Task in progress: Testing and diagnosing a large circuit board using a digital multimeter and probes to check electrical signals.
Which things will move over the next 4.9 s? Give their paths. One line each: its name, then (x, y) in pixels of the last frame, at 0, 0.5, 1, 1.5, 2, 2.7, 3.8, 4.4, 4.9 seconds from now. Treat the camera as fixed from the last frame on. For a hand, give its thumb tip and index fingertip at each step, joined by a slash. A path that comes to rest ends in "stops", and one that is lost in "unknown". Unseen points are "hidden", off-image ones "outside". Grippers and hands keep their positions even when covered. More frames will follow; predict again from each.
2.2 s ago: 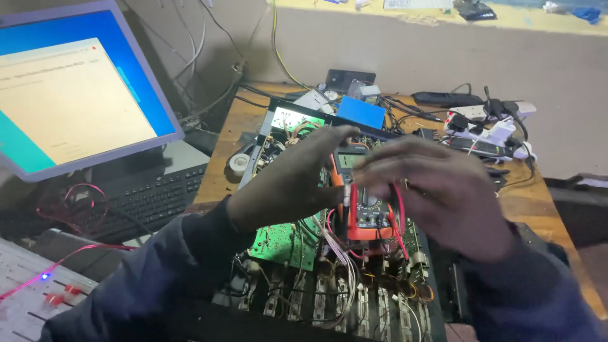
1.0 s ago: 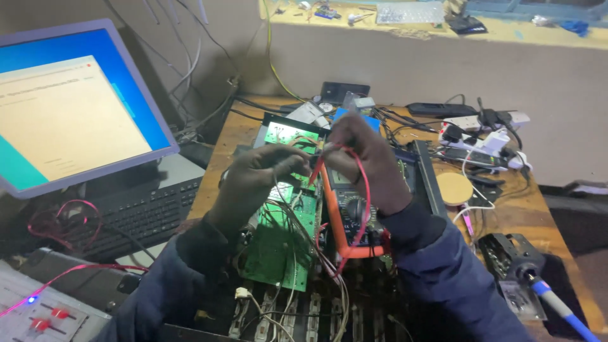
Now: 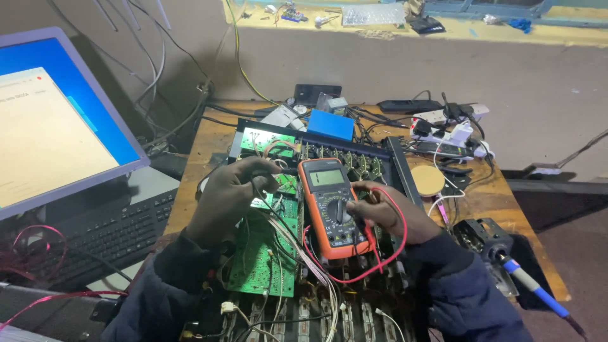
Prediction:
orange digital multimeter: (333, 207) (367, 169) (368, 171) (350, 158) (363, 165) (362, 174) (374, 180) (395, 185) (361, 190)
red test lead: (403, 239) (401, 231) (415, 237) (388, 241) (407, 239) (434, 240) (456, 230) (482, 227) (478, 239)
black test lead: (290, 228) (305, 224) (303, 229) (291, 213) (296, 231) hidden hidden hidden hidden
blue 9V battery: hidden (333, 171) (336, 172) (332, 171) (335, 158) (328, 155) (314, 155) (307, 154) (303, 153)
left hand: (268, 179)/(285, 171) (268, 179)/(281, 172) (270, 179)/(283, 172) (268, 180)/(283, 172) (257, 196)/(292, 175) (340, 177)/(333, 156) (317, 163)/(321, 133) (321, 155)/(329, 148) (310, 156)/(311, 158)
right hand: (352, 201)/(352, 185) (376, 152)/(370, 146) (385, 141)/(382, 138) (344, 176)/(327, 157) (350, 169)/(364, 136) (371, 167)/(354, 150) (352, 185)/(335, 167) (362, 201)/(336, 186) (403, 179)/(399, 142)

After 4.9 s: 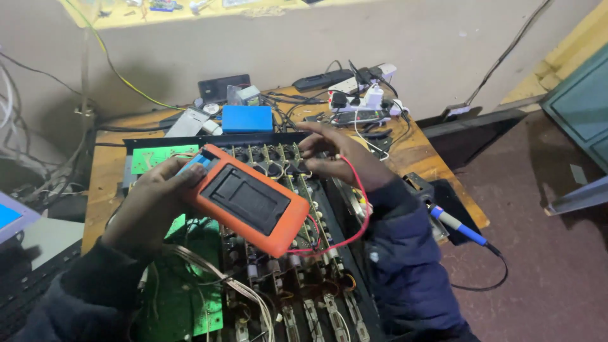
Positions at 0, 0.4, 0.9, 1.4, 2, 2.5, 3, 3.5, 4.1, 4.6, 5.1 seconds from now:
orange digital multimeter: (246, 199) (238, 202) (239, 201) (246, 201) (249, 206) (248, 207) (249, 206) (245, 208) (250, 206) (250, 206) (236, 187)
red test lead: (365, 223) (360, 233) (292, 225) stops
blue 9V battery: (195, 165) (193, 167) (196, 165) (205, 161) (210, 161) (210, 159) hidden hidden hidden hidden hidden
black battery cover: hidden hidden hidden (276, 108) (205, 127) (188, 135) (205, 158) (211, 161) (214, 159) (215, 159) (202, 143)
left hand: (202, 167)/(208, 167) (200, 169)/(200, 162) (198, 170)/(199, 160) (199, 173)/(205, 147) (197, 164)/(210, 142) (202, 169)/(213, 148) (204, 173)/(218, 145) (199, 178)/(213, 141) (203, 171)/(213, 151) (198, 171)/(205, 144) (177, 158)/(173, 136)
right hand: (308, 166)/(298, 127) (317, 205)/(289, 173) (329, 136)/(325, 135) (280, 110)/(273, 95) (211, 134)/(201, 99) (199, 130)/(184, 116) (206, 142)/(186, 143) (210, 153)/(186, 145) (220, 161)/(199, 136) (227, 156)/(204, 137) (237, 186)/(216, 164)

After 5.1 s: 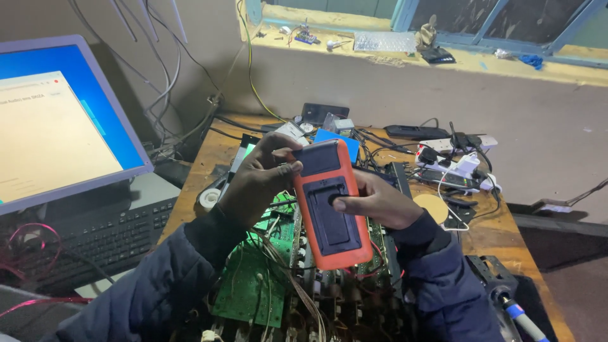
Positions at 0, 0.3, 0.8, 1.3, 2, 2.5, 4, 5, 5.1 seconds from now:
orange digital multimeter: (332, 204) (340, 176) (333, 171) (331, 170) (326, 174) (328, 166) (339, 201) (327, 204) (328, 203)
black battery cover: (318, 159) (320, 151) (329, 166) (326, 168) (312, 177) hidden hidden (324, 206) (324, 206)
blue and grey soldering iron: (521, 320) (521, 320) (521, 320) (521, 320) (521, 320) (521, 320) outside (418, 303) (412, 300)
left hand: (298, 164)/(299, 146) (303, 162)/(309, 130) (306, 179)/(312, 147) (305, 181)/(312, 152) (319, 187)/(326, 153) (305, 178)/(308, 150) (337, 220)/(345, 188) (331, 215)/(342, 187) (331, 214)/(342, 187)
right hand: (333, 204)/(318, 179) (340, 193)/(344, 151) (345, 188)/(343, 155) (344, 185)/(344, 156) (340, 187)/(342, 152) (442, 251)/(440, 241) outside (432, 338)/(430, 294) (428, 327)/(432, 291)

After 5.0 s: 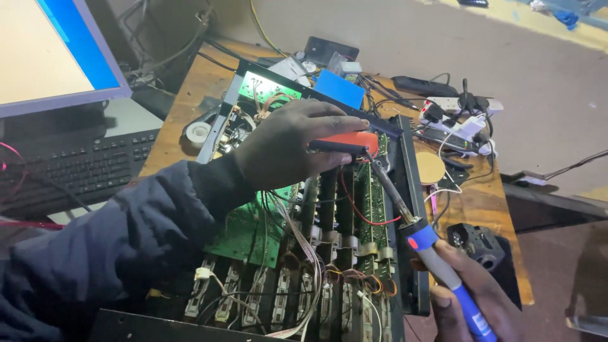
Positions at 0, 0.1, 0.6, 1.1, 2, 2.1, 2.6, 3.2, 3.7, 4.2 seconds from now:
orange digital multimeter: (342, 145) (343, 145) (347, 145) (347, 145) (348, 146) (349, 145) (350, 146) (352, 143) (355, 138) (367, 152)
black battery cover: (337, 148) (339, 148) (341, 148) (342, 148) (343, 149) (343, 149) (343, 149) (348, 148) (358, 153) (367, 158)
blue and grey soldering iron: (432, 256) (428, 253) (429, 253) (429, 253) (430, 251) (431, 251) (434, 255) (477, 258) (462, 255) (417, 262)
left hand: (343, 159)/(363, 128) (344, 158)/(363, 128) (346, 161)/(367, 126) (346, 161)/(367, 126) (347, 161)/(368, 125) (348, 161)/(368, 127) (347, 159)/(367, 129) (353, 154)/(370, 133) (351, 145)/(371, 146) (346, 156)/(361, 129)
right hand: (437, 290)/(440, 248) (437, 280)/(443, 246) (439, 286)/(444, 246) (436, 285)/(441, 245) (442, 283)/(445, 242) (441, 282)/(445, 247) (447, 286)/(447, 243) (496, 293)/(489, 246) (488, 289)/(477, 243) (430, 309)/(430, 263)

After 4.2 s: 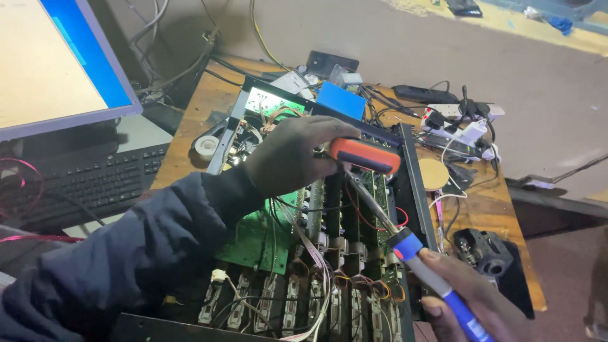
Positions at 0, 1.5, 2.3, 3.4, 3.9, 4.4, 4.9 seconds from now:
blue and grey soldering iron: (418, 263) (401, 249) (400, 250) (454, 262) outside (562, 337) (524, 301)
left hand: (344, 162)/(357, 136) (344, 170)/(357, 135) (343, 170)/(359, 137) (349, 175)/(359, 140) (352, 172)/(368, 140) (346, 170)/(355, 141) (351, 168)/(357, 138)
right hand: (432, 309)/(430, 264) (415, 282)/(419, 240) (414, 284)/(419, 238) (483, 261)/(448, 253) outside outside/(557, 336) (501, 315)/(499, 301)

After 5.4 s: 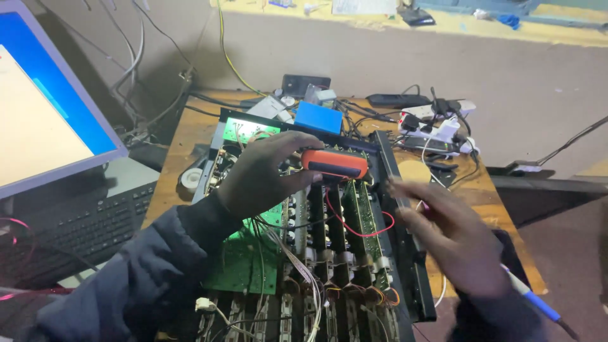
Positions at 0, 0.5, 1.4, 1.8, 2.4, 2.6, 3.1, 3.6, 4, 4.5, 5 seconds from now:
orange digital multimeter: (334, 165) (327, 144) (310, 157) (351, 145) (365, 158) stops
red test lead: (361, 235) (361, 235) (361, 235) (361, 235) (361, 235) (372, 231) (385, 229) (373, 249) (376, 229) (339, 239) (327, 214)
black test lead: (295, 226) (295, 226) (295, 226) (295, 226) (295, 226) (322, 225) (306, 219) (294, 218) (295, 202) (323, 202) (308, 164)
left hand: (318, 177)/(319, 148) (315, 161)/(311, 125) (294, 151)/(288, 129) (303, 172)/(311, 167) (302, 198)/(308, 201) (305, 227)/(303, 222) (284, 184)/(295, 179) (233, 191)/(242, 193) (255, 163)/(267, 167) (351, 222)/(345, 234) (310, 174)/(316, 160)
right hand: (402, 216)/(392, 187) (347, 167)/(347, 139) (321, 203)/(339, 134) (336, 157)/(365, 123) (392, 192)/(394, 179) (396, 232)/(399, 213) (426, 211)/(424, 198) (410, 269)/(394, 252) (392, 244)/(386, 242) (355, 167)/(343, 146) (317, 202)/(303, 203)

